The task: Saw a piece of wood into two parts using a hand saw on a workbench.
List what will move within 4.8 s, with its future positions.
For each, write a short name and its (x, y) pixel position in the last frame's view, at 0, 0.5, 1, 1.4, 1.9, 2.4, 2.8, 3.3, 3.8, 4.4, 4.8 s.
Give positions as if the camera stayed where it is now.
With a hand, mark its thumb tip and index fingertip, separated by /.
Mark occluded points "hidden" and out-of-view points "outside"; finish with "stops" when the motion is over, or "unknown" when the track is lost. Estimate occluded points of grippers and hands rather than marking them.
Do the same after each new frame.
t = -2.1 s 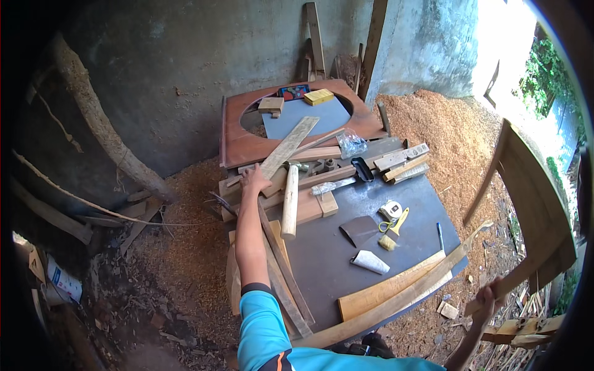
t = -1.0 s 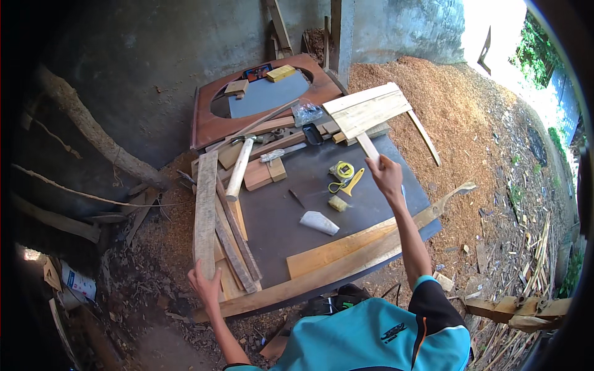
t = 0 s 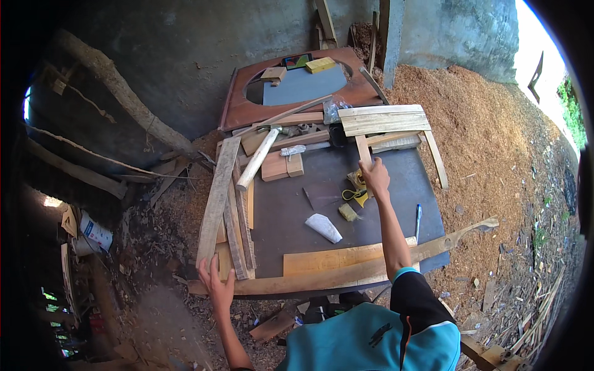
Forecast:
red plastic stool: hidden outside outside outside outside (284, 365) (290, 332) (336, 303) (341, 300) (339, 296) (331, 297)
left hand: (232, 273)/(215, 257) (235, 340)/(225, 339) outside outside outside (296, 370)/(275, 368) (303, 338)/(286, 328) (350, 314)/(338, 302) (358, 309)/(345, 298) (359, 306)/(344, 291) (348, 304)/(335, 291)
right hand: (360, 163)/(375, 160) (374, 206)/(380, 190) (416, 304)/(417, 302) (455, 324)/(455, 323) (432, 325)/(432, 322) (422, 340)/(424, 337) (389, 355)/(389, 353) (404, 354)/(403, 353) (406, 357)/(405, 356) (424, 352)/(424, 349) (412, 359)/(412, 355)

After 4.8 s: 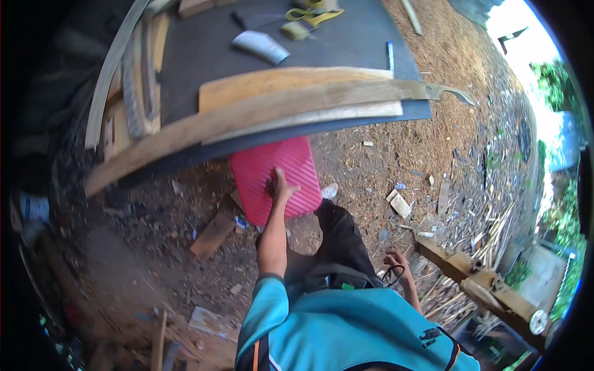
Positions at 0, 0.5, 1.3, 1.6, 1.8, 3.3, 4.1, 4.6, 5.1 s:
red plastic stool: (276, 179) (275, 180) (292, 199) (287, 196) hidden (274, 149) stops
long tapered wooden strip: (278, 105) (278, 105) (278, 105) (278, 105) (278, 105) (287, 109) (350, 117) (353, 111) (349, 90)
wide orange board with a pale edge: (299, 95) (299, 95) (299, 95) (299, 95) (299, 95) (299, 95) (299, 95) (309, 92) (307, 73)
left hand: (298, 187)/(280, 170) (290, 194)/(270, 178) (290, 178)/(278, 165) (264, 170)/(251, 158) (244, 160)/(232, 148) (211, 144)/(202, 110) (327, 128)/(328, 96) (309, 127)/(313, 80) (313, 106)/(318, 67)
right hand: (388, 256)/(386, 252) (354, 271)/(351, 270) (323, 175)/(319, 167) (333, 200)/(328, 190) (337, 194)/(334, 183) (331, 115)/(338, 88) (437, 134)/(446, 110) (427, 125)/(434, 98) (367, 112)/(371, 72)

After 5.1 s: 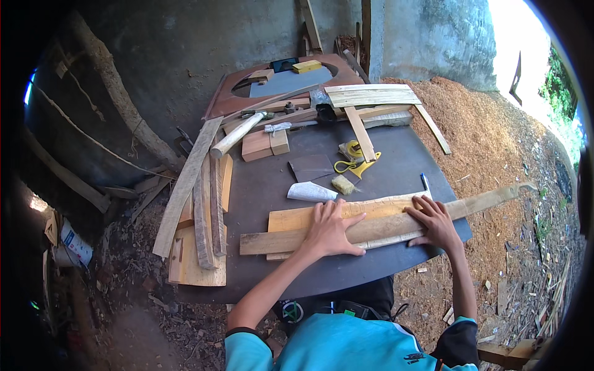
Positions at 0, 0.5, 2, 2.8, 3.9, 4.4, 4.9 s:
long tapered wooden strip: (394, 224) (389, 210) (389, 213) (401, 217) (380, 203) (382, 205) (384, 207)
wide orange board with a pale edge: (353, 222) (352, 209) stops
blue and white pen: (426, 185) (432, 199) (325, 179) hidden (328, 179) stops
hand saw blade with a wrapped handle: (291, 124) (291, 124) (291, 124) (296, 135) (417, 166) (490, 171) (490, 186)
left hand: (360, 253)/(361, 215) (362, 238)/(360, 201) (367, 231)/(358, 207) (366, 217)/(359, 195) (347, 199)/(353, 196) (297, 181)/(307, 175) (287, 181)/(296, 177)
right hand: (410, 248)/(408, 208) (429, 221)/(445, 205) (349, 183)/(348, 174) (255, 153)/(253, 145) (406, 218)/(400, 218) (462, 192)/(457, 199) (457, 199)/(459, 200)

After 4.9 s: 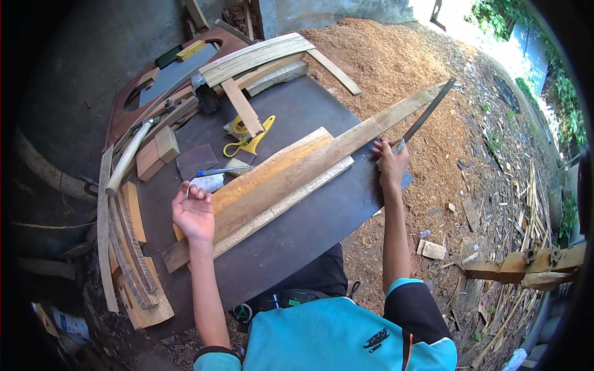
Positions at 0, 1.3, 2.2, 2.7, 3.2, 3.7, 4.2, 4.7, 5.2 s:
long tapered wooden strip: (306, 169) (298, 182) (280, 158) (271, 160) (276, 176) (282, 185) (284, 183) (269, 183) (273, 177)
hand saw blade with a wrapped handle: (422, 118) (434, 133) (397, 121) (380, 116) (389, 119) (399, 123) (401, 116) (381, 108) (342, 100)
left hand: (179, 191)/(186, 183) (207, 237)/(199, 215) (239, 213)/(215, 211) (223, 218)/(209, 216) (226, 238)/(210, 225) (205, 252)/(182, 229) (162, 244)/(166, 234) (261, 210)/(242, 190) (276, 194)/(262, 172)
right hand: (384, 141)/(386, 142) (385, 130)/(394, 132) (353, 116)/(354, 108) (359, 124)/(370, 107) (363, 109)/(354, 107) (371, 132)/(369, 129) (364, 133)/(370, 132) (357, 138)/(361, 133) (359, 152)/(359, 136)

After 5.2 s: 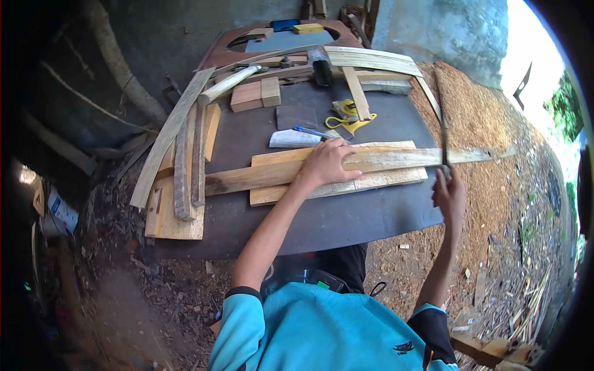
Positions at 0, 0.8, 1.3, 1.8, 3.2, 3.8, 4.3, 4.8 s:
hand saw blade with a wrapped handle: (443, 125) (352, 149) (352, 156) (353, 157) (352, 145) (352, 144) (353, 146) (360, 162)
left hand: (360, 175)/(354, 152) (344, 155)/(345, 151) stops
right hand: (438, 171)/(441, 160) (363, 199)/(367, 174) (363, 203)/(364, 175) (363, 205)/(365, 176) (364, 199)/(367, 172) (363, 195)/(365, 168) (364, 201)/(365, 174) (372, 216)/(378, 188)

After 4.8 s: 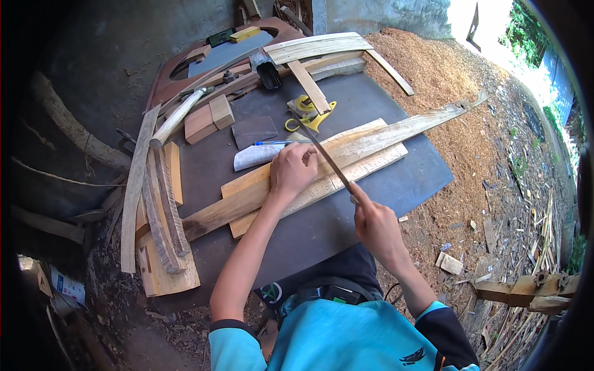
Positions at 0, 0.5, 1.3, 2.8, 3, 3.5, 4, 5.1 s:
hand saw blade with a wrapped handle: (329, 160) (317, 145) (315, 139) (304, 130) (317, 122) (308, 139) (318, 142) (326, 162)
yellow tape measure: (303, 106) (303, 106) (303, 106) (303, 106) (306, 104) (326, 96) stops
right hand: (359, 212)/(356, 182) (343, 200)/(339, 168) (345, 195)/(338, 168) (336, 174)/(328, 144) (343, 167)/(338, 137) (342, 185)/(346, 164) (345, 181)/(341, 160) (354, 217)/(347, 184)

